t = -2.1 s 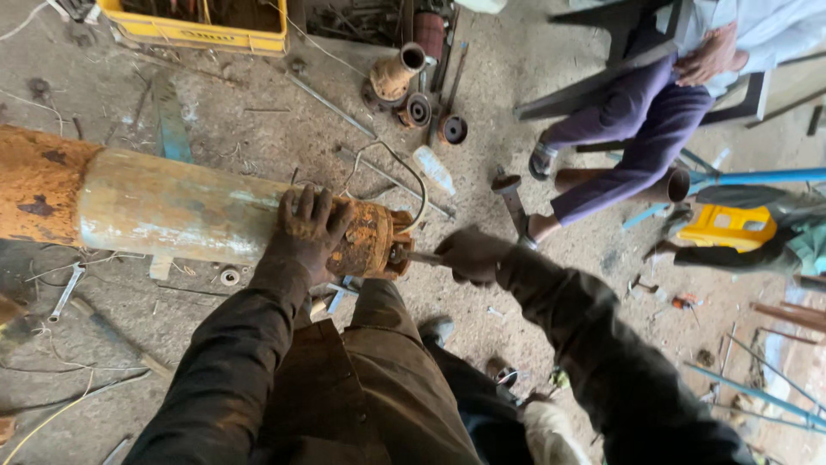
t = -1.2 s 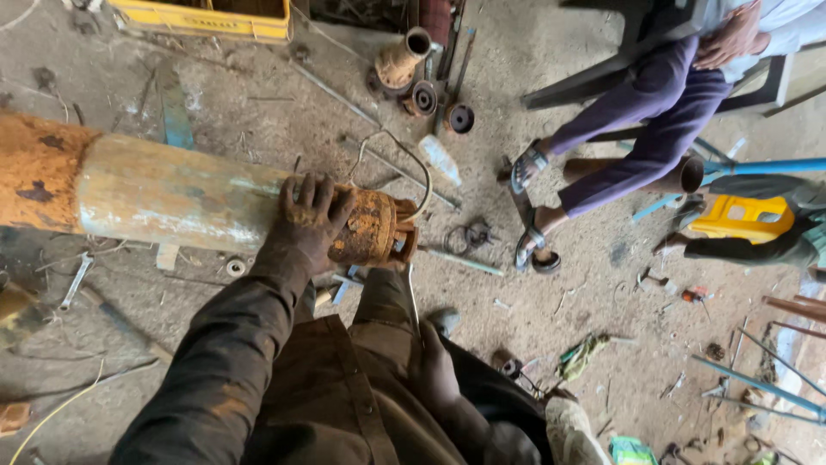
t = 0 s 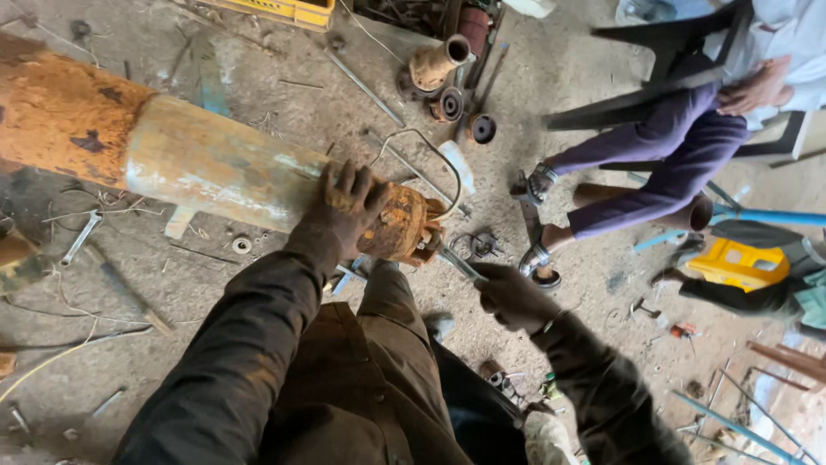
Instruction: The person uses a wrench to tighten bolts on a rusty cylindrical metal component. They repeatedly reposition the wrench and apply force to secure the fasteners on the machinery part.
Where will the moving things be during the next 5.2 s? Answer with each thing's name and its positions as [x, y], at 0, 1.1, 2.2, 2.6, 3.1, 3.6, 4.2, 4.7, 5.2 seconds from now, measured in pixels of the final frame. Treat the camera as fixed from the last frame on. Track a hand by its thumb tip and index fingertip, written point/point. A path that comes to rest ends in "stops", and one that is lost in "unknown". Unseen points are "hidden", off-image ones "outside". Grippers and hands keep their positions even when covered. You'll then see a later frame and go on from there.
steel combination wrench: [470, 273] [446, 282] [473, 247] [447, 285] [436, 321] [474, 255] [470, 263] [468, 267] [424, 295]
right hand: [473, 285]/[462, 267] [446, 292]/[442, 280] [481, 250]/[468, 253] [447, 293]/[449, 284] [437, 341]/[440, 321] [485, 258]/[479, 264] [477, 261]/[471, 268] [467, 259]/[472, 273] [418, 324]/[430, 301]

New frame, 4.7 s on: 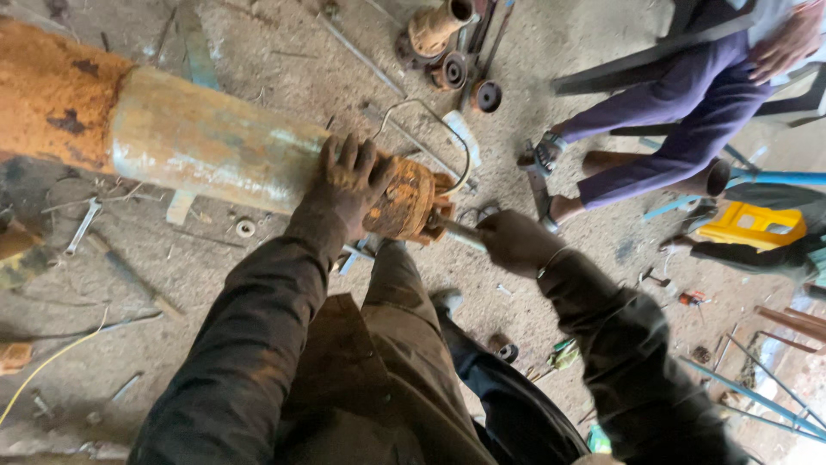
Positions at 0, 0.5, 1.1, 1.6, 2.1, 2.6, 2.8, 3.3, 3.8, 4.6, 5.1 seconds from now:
steel combination wrench: [478, 240] [433, 271] [477, 240] [470, 240] [427, 265] [462, 275] [485, 240] [485, 231] [486, 231] [482, 237] [473, 242]
right hand: [477, 232]/[482, 246] [427, 300]/[439, 276] [480, 239]/[473, 235] [471, 237]/[460, 238] [409, 294]/[439, 259] [466, 287]/[459, 261] [492, 246]/[476, 232] [491, 227]/[474, 224] [496, 231]/[477, 222] [478, 248]/[459, 235] [471, 242]/[457, 234]

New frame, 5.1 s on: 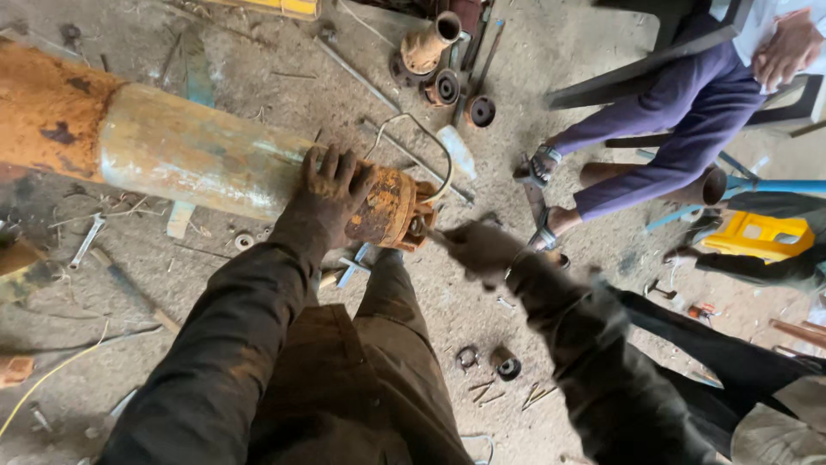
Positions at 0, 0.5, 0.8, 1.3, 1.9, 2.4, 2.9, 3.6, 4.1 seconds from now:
steel combination wrench: [457, 248] [417, 270] [412, 274] [488, 300] [406, 325] [458, 269] [461, 243] [456, 273] [432, 284]
left hand: [357, 243]/[373, 161] [364, 239]/[375, 161] [353, 241]/[374, 163] [350, 236]/[374, 160] [349, 242]/[371, 164] [380, 182]/[356, 152] [374, 177]/[368, 133] [371, 180]/[370, 143] [365, 161]/[367, 111]
right hand: [454, 249]/[442, 241] [411, 287]/[418, 270] [408, 281]/[403, 285] [471, 287]/[462, 288] [420, 290]/[405, 287] [443, 247]/[425, 258] [435, 231]/[433, 253] [433, 257]/[431, 271] [426, 279]/[425, 276]

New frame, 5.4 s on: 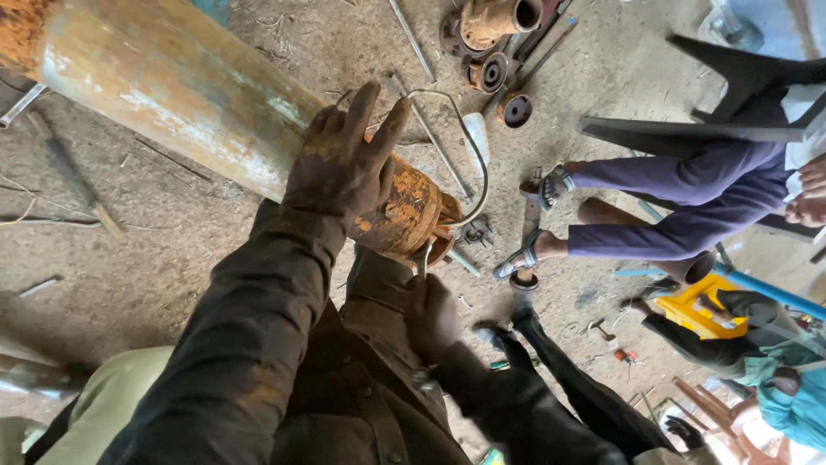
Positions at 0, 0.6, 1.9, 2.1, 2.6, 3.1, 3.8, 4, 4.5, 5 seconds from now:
steel combination wrench: [422, 310] [467, 292] [484, 286] [488, 280] [419, 314] [468, 308] [449, 309] [471, 302] [477, 290] [416, 354]
left hand: [388, 153]/[409, 101] [393, 153]/[403, 106] [390, 152]/[392, 112] [389, 151]/[392, 112] [387, 156]/[390, 117] [384, 152]/[389, 117] [391, 156]/[388, 123] stops
right hand: [412, 271]/[407, 283] [452, 283]/[446, 296] [459, 271]/[452, 287] [451, 265]/[453, 284] [414, 288]/[407, 292] [443, 292]/[437, 303] [427, 285]/[426, 298] [444, 279]/[442, 295] [449, 268]/[451, 288] [408, 320]/[406, 317]

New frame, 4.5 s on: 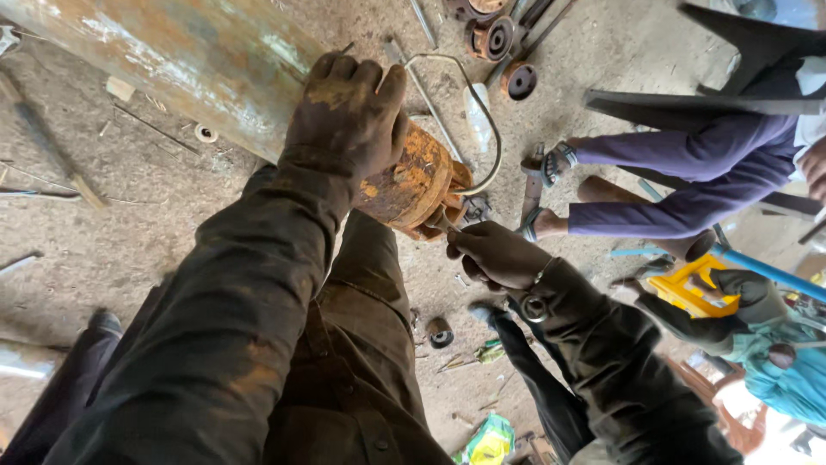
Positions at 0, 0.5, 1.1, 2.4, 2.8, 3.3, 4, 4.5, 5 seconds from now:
steel combination wrench: [485, 264] [420, 330] [495, 254] [429, 335] [499, 254] [478, 270] [492, 259] [421, 287] [442, 289]
left hand: [399, 112]/[394, 75] [400, 114]/[394, 80] [405, 114]/[394, 76] [403, 109]/[387, 89] [401, 107]/[384, 86] [402, 109]/[388, 91] [403, 107]/[385, 88] [403, 109]/[395, 90] [403, 108]/[386, 94]
right hand: [456, 240]/[457, 262] [412, 295]/[410, 292] [455, 237]/[460, 262] [421, 293]/[416, 291] [468, 236]/[463, 257] [449, 243]/[444, 256] [460, 237]/[457, 255] [421, 260]/[414, 270] [432, 264]/[426, 278]

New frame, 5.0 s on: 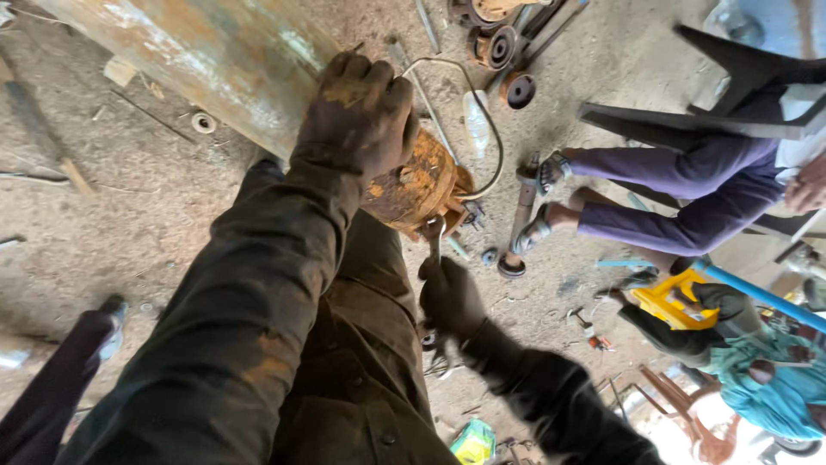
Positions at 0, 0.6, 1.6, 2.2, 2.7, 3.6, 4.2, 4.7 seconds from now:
steel combination wrench: [438, 293] [490, 262] [442, 278] [436, 294] [355, 222] [355, 172] [329, 221] [351, 242]
left hand: [411, 112]/[395, 97] [412, 110]/[397, 92] [397, 113]/[386, 101] [430, 163]/[426, 151] [375, 218]/[359, 222] [365, 174]/[347, 183] [340, 231]/[320, 232] [363, 252]/[328, 274]
right hand: [429, 267]/[423, 282] [452, 238]/[451, 259] [428, 234]/[420, 257] [433, 282]/[426, 267] [453, 302]/[441, 284] [464, 265]/[437, 252] [442, 210]/[418, 188] [416, 206]/[369, 184]

